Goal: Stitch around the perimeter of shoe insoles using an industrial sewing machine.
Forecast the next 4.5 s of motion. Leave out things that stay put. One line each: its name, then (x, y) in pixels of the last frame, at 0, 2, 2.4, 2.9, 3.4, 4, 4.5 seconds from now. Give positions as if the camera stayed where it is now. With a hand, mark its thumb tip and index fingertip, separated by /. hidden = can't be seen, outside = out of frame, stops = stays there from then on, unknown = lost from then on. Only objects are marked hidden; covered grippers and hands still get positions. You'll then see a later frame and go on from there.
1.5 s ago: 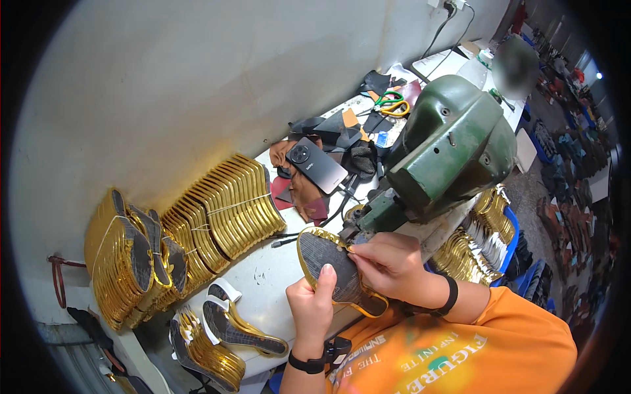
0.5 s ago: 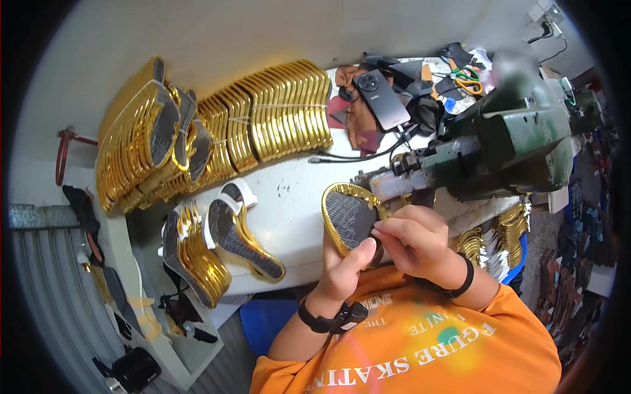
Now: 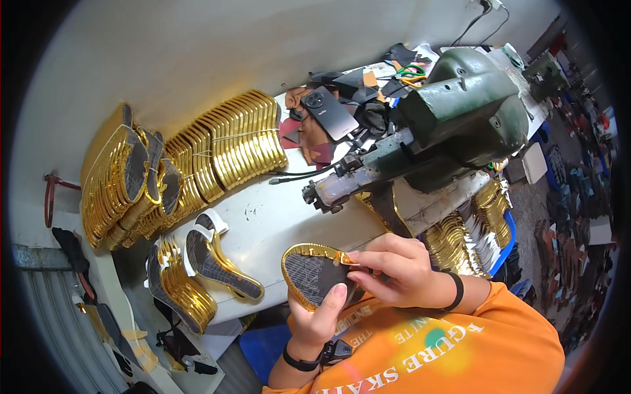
gold-edged grey insole: (323, 278) (329, 276) (340, 281) (337, 277) (339, 273) (350, 269) (340, 267)
left hand: (339, 287)/(334, 256) (345, 277)/(339, 264) (358, 284)/(351, 271) (346, 276)/(346, 264) (333, 275)/(324, 250) (341, 277)/(309, 232) (264, 262)/(275, 248)
right hand: (356, 273)/(355, 258) (369, 274)/(357, 270) (349, 263)/(354, 270) (349, 263)/(351, 264) (349, 284)/(349, 283) (355, 286)/(357, 271) (376, 298)/(351, 269)

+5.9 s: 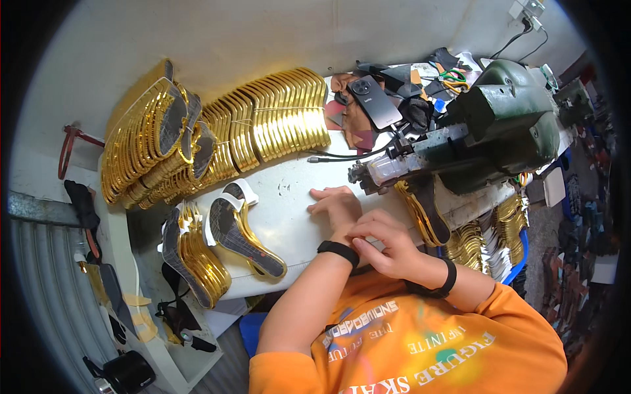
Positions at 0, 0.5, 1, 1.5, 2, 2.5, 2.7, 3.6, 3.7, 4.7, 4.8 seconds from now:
left hand: (342, 204)/(327, 189) (337, 207)/(327, 194) (341, 206)/(332, 193) (339, 208)/(330, 195) (339, 207)/(330, 195) (347, 221)/(339, 210) (352, 232)/(344, 221) (374, 315)/(369, 307) (376, 317)/(372, 309) (396, 323)/(401, 318) (397, 321)/(404, 316)
right hand: (357, 244)/(355, 236) (354, 256)/(359, 250) (355, 237)/(348, 233) (348, 234)/(345, 231) (348, 230)/(348, 226) (352, 237)/(346, 233) (358, 254)/(355, 240) (365, 356)/(359, 350) (364, 355)/(359, 350) (352, 346)/(352, 349) (358, 349)/(357, 348)

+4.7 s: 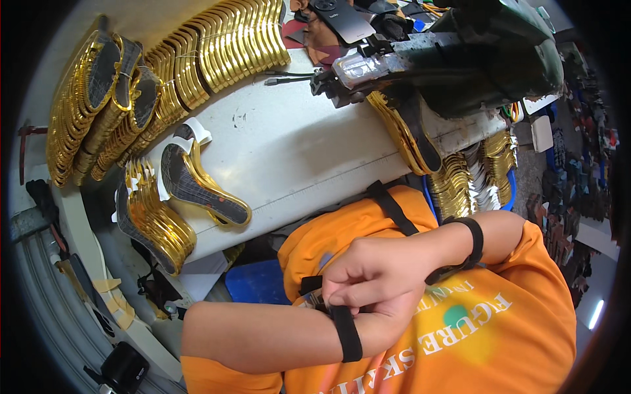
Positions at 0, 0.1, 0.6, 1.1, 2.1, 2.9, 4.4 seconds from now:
left hand: (386, 265)/(391, 260) (386, 263)/(394, 257) (378, 260)/(380, 254) (384, 270)/(381, 266) (382, 274)/(379, 274) (377, 272)/(384, 259) (395, 237)/(400, 233)
right hand: (338, 302)/(339, 305) (345, 306)/(344, 305) (356, 325)/(342, 316) (351, 308)/(346, 305) (345, 308)/(332, 302) (359, 307)/(356, 303) (376, 307)/(339, 293)

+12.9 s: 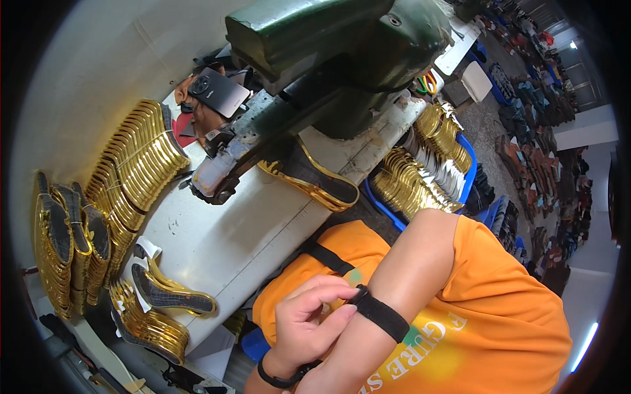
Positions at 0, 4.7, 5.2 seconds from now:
left hand: (349, 310)/(352, 293) (347, 348)/(362, 316) (309, 341)/(340, 286)

